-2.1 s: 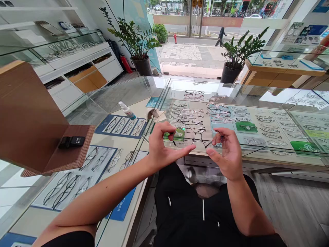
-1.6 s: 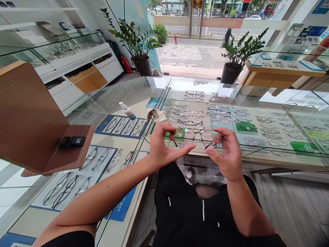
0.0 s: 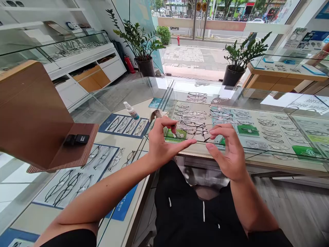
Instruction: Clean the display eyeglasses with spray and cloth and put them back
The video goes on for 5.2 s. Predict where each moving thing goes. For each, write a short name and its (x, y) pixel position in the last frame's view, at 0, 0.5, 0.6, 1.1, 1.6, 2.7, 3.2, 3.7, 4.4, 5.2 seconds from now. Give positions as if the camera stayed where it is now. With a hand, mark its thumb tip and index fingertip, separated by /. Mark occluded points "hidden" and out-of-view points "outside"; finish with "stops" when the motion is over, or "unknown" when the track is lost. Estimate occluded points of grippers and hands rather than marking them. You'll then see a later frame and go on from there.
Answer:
black thin-rimmed eyeglasses: (193, 131) (194, 126) (194, 124) (160, 100) (151, 92) (168, 104) (201, 141) (206, 154) (205, 142) (195, 131)
left hand: (195, 142)/(176, 124) (193, 139)/(174, 121) (190, 137)/(168, 117) (158, 125)/(106, 93) (148, 120)/(94, 85) (162, 122)/(137, 95) (196, 150)/(187, 129) (200, 162)/(201, 143) (197, 152)/(197, 140) (191, 136)/(184, 138)
right hand: (209, 144)/(208, 132) (208, 141)/(217, 117) (204, 137)/(214, 111) (175, 120)/(183, 81) (161, 117)/(168, 67) (185, 125)/(197, 89) (228, 143)/(212, 140) (210, 158)/(208, 158) (206, 149)/(206, 151) (228, 134)/(225, 130)

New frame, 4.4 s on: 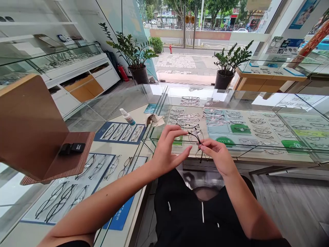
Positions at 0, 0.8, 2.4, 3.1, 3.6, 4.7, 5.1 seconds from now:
black thin-rimmed eyeglasses: (198, 141) (189, 132) hidden hidden (190, 99) stops
round rose-gold eyeglasses: hidden hidden hidden (199, 98) (200, 144) (195, 147) (195, 148)
left hand: (191, 150)/(191, 138) (186, 136)/(180, 139) unknown
right hand: (200, 147)/(200, 149) (220, 133)/(217, 129) (235, 127)/(238, 124) (235, 127)/(237, 124) (203, 152)/(201, 152) (197, 149)/(197, 154) (199, 150)/(199, 154)

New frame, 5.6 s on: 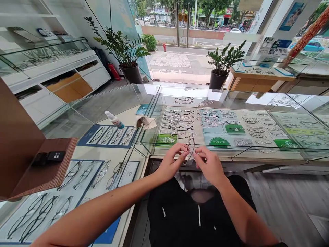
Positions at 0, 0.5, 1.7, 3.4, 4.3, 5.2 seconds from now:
round rose-gold eyeglasses: (190, 150) (189, 150) (191, 151) (218, 150) (199, 157) (185, 157)
small white spray bottle: (115, 120) (115, 120) (115, 120) hidden (148, 147) (168, 159)
right hand: (194, 154)/(194, 157) (194, 154)/(194, 157) (196, 157)/(187, 152) (214, 157)/(209, 155) (197, 159)/(189, 162) (188, 154)/(180, 164)

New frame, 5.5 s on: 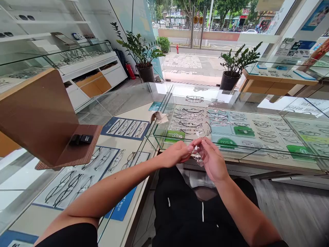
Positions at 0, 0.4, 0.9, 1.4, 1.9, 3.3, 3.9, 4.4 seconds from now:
small white spray bottle: (163, 128) (144, 108) (125, 111) stops
beige cleaning cloth: (159, 118) (159, 118) (159, 118) (159, 118) (162, 118) (161, 117) (175, 139) (183, 142)
left hand: (195, 146)/(179, 161) (151, 108)/(150, 110) (132, 114)/(127, 110) (132, 114)/(119, 106) (165, 121)/(160, 123) (159, 104)/(159, 104) (182, 125)/(184, 129) (193, 137)/(187, 137)
right hand: (202, 140)/(195, 145) (208, 141)/(201, 147) (208, 141)/(202, 147) (208, 142)/(202, 148) (209, 142)/(203, 149) (208, 142)/(201, 148) (204, 143)/(197, 151) (199, 147)/(194, 159)

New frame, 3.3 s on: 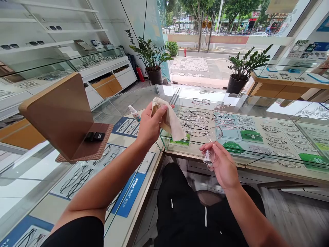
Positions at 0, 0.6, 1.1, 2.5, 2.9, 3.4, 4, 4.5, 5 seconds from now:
round rose-gold eyeglasses: (212, 146) (209, 147) (205, 150) (200, 151) (198, 152) (200, 150) (199, 151) (208, 146) (210, 142)
beige cleaning cloth: (169, 118) (183, 139) (190, 143) (188, 135) (188, 136) (190, 135) (189, 138) (192, 142) (197, 149)
left hand: (167, 105)/(167, 105) (189, 127)/(190, 131) (199, 139)/(193, 138) (198, 138)/(188, 133) (198, 138)/(188, 133) (197, 136)/(188, 133) (199, 140)/(189, 133) (203, 146)/(193, 140) (208, 156)/(195, 144)
right hand: (213, 144)/(206, 151) (210, 146)/(203, 153) (204, 150)/(199, 160) (198, 150)/(194, 163) (197, 151)/(192, 164) (199, 149)/(195, 162) (197, 150)/(194, 164) (213, 140)/(205, 147) (209, 141)/(199, 140)

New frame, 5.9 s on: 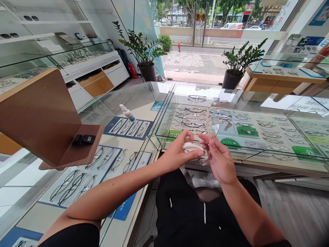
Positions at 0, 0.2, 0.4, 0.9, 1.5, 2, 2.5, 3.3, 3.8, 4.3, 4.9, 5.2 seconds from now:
round rose-gold eyeglasses: (208, 143) (207, 145) (207, 143) (208, 143) (211, 151) (213, 159) (214, 160) (205, 144) (164, 56) (54, 13) outside outside
beige cleaning cloth: (194, 149) (192, 146) (194, 149) (194, 150) (182, 140) (167, 120) (165, 122) (162, 125) stops
left hand: (206, 154)/(192, 143) (204, 150)/(191, 141) (206, 156)/(192, 144) (206, 156)/(194, 145) (191, 140)/(188, 136) (170, 118)/(170, 117) (180, 128)/(178, 114) (197, 148)/(195, 127) (151, 77)/(103, 32) (80, 49)/outside (42, 40)/outside unknown
right hand: (210, 142)/(199, 136) (206, 145)/(194, 141) (209, 143)/(198, 139) (209, 141)/(199, 138) (215, 142)/(207, 148) (214, 150)/(211, 162) (213, 150)/(210, 163) (218, 147)/(206, 143) (193, 89)/(205, 51) (123, 50)/outside unknown

